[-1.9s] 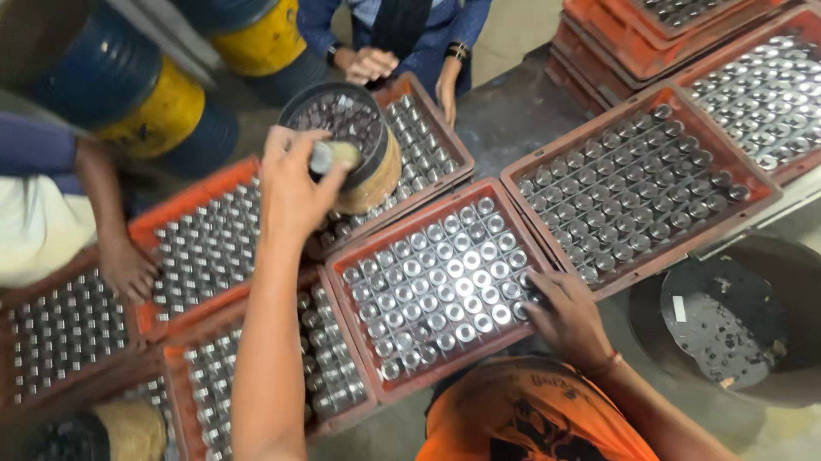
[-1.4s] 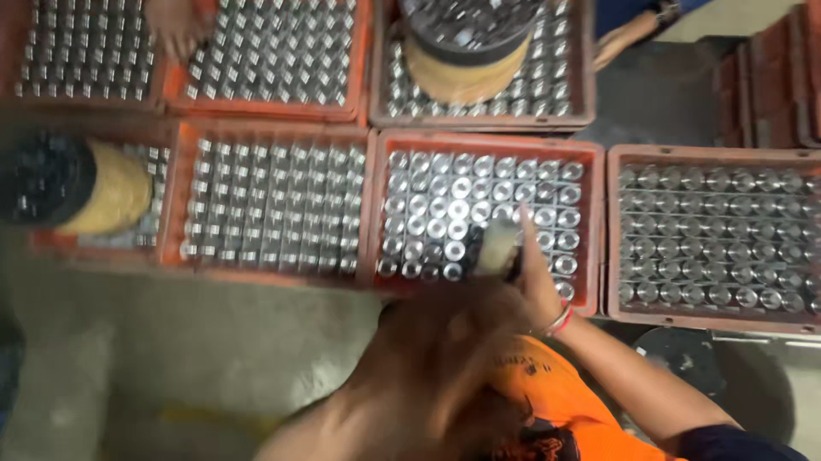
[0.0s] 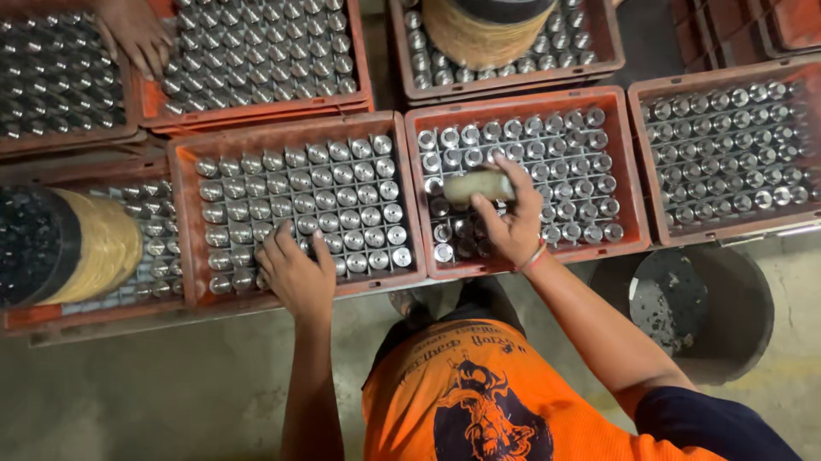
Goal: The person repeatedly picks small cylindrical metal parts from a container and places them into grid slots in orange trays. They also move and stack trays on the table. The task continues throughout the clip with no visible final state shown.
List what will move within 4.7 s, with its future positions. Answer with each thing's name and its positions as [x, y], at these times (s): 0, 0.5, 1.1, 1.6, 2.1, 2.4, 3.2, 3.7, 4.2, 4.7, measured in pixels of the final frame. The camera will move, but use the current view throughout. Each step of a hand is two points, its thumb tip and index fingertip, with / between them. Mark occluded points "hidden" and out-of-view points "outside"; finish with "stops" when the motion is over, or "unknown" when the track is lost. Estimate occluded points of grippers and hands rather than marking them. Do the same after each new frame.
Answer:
pale cylindrical tapping tool: [478, 187] [468, 144] [477, 95] [488, 142] [487, 198] [488, 228] [492, 208] [488, 170] [508, 103] [559, 95]
right hand: [457, 206]/[465, 171] [457, 154]/[473, 111] [455, 109]/[468, 67] [479, 155]/[498, 110] [480, 213]/[489, 174] [487, 242]/[491, 209] [488, 221]/[500, 184] [490, 172]/[494, 138] [484, 124]/[503, 76] [539, 109]/[575, 65]

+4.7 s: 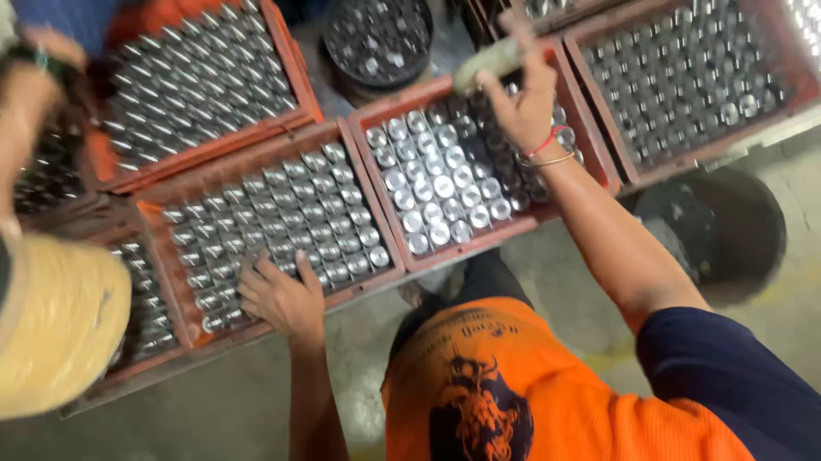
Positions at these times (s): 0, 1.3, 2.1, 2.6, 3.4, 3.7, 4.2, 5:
pale cylindrical tapping tool: [489, 64] [488, 227] [505, 151] [510, 99] [532, 70] [542, 104] [531, 147] [562, 184]
left hand: [302, 254]/[263, 249] [306, 251]/[269, 252] [304, 253]/[276, 259] [308, 252]/[279, 252] stops
right hand: [473, 82]/[497, 30] [499, 233]/[497, 196] [497, 165]/[510, 130] [491, 116]/[507, 77] [513, 85]/[540, 33] [526, 113]/[554, 64] [525, 159]/[537, 127] [558, 191]/[573, 149]

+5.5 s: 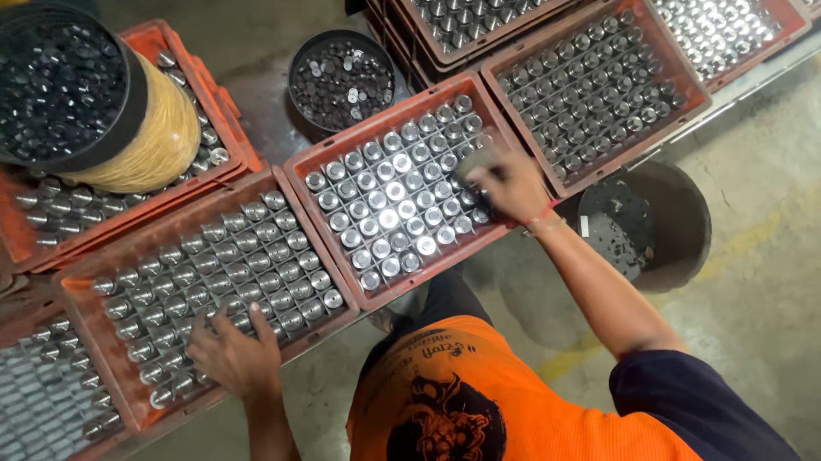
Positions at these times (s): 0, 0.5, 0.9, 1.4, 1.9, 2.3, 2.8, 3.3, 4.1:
pale cylindrical tapping tool: [478, 163] [476, 108] [441, 106] [464, 119] [504, 135] [499, 191] [563, 188] [531, 152] [487, 93]
left hand: [255, 307]/[226, 309] [254, 308]/[225, 308] [252, 306]/[219, 312] [249, 307]/[211, 313] stops
right hand: [474, 175]/[485, 134] [458, 125]/[479, 81] [433, 118]/[438, 74] [463, 114]/[479, 68] [490, 147]/[510, 104] [499, 190]/[516, 153] [538, 200]/[567, 164] [520, 164]/[541, 127] [481, 101]/[499, 58]

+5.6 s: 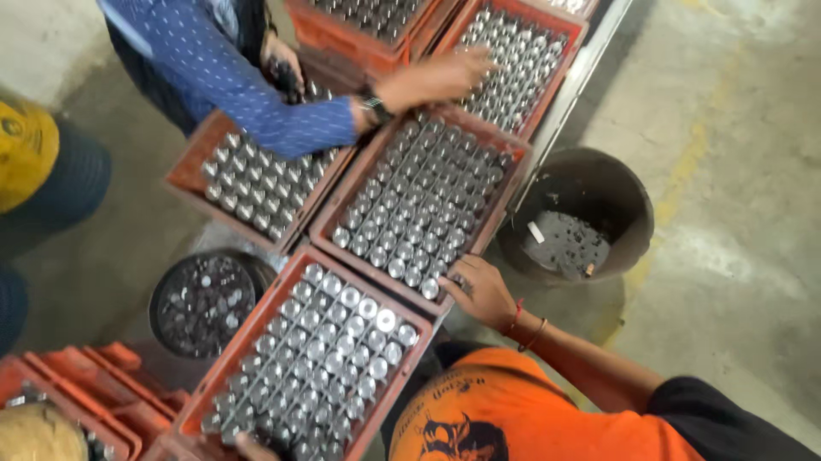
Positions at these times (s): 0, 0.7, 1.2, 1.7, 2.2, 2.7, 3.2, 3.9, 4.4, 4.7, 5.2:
brownish-orange tray of metal cylinders: [421, 199] [424, 188] [423, 189] [415, 199] [422, 206] [444, 184] [457, 158] [489, 128] outside outside outside
right hand: [441, 282]/[455, 280] [503, 181]/[514, 167] [469, 134]/[470, 113] [450, 128]/[468, 127] [448, 132]/[465, 130] [477, 106]/[488, 104] [490, 87]/[507, 86] [511, 46]/[524, 48] outside outside outside

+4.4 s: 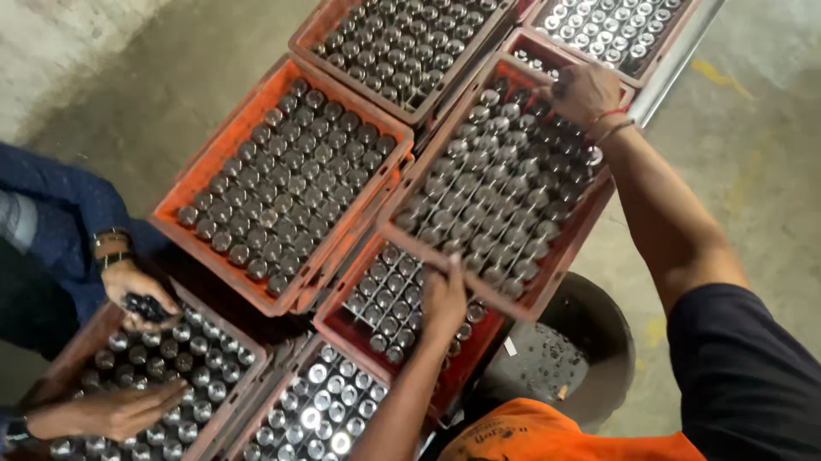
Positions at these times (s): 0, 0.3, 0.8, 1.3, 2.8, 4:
brownish-orange tray of metal cylinders: [507, 177] [551, 114] [548, 125] stops
orange tray of metal cylinders: outside outside outside outside outside [408, 312]
left hand: [455, 255]/[441, 260] [516, 174]/[521, 195] [477, 213]/[470, 221] outside outside [315, 380]/[321, 371]
right hand: [537, 93]/[564, 93] [548, 140]/[581, 106] [498, 200]/[516, 186] [433, 262]/[446, 244] outside [442, 274]/[465, 245]

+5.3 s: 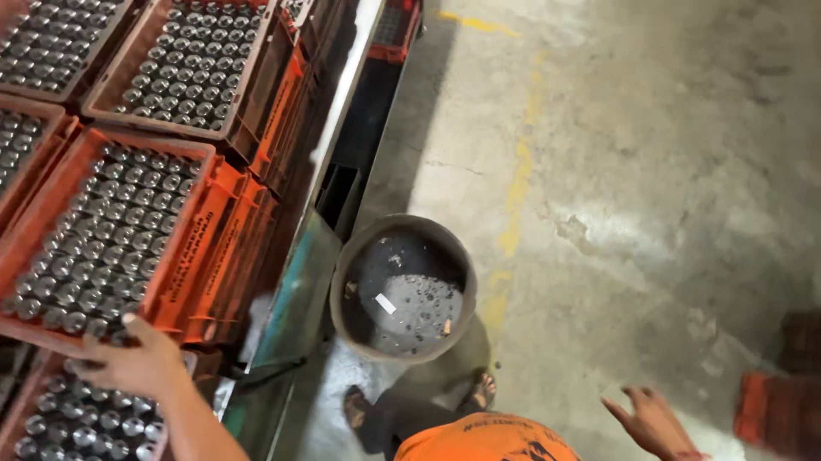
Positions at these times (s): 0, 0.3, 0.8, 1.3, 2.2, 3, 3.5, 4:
brownish-orange tray of metal cylinders: [192, 64] [192, 64] [192, 64] [192, 64] [204, 85] outside outside outside
left hand: [126, 318]/[70, 350] [137, 320]/[72, 342] [123, 332]/[98, 371] [178, 129]/[144, 148] [144, 144]/[152, 157] [199, 15]/[209, 33] outside/[212, 12] [102, 138]/[76, 158]
right hand: [600, 395]/[618, 382] [628, 304]/[643, 288] [567, 169]/[572, 158] [384, 14]/[375, 0] [227, 36]/[231, 46] outside outside outside

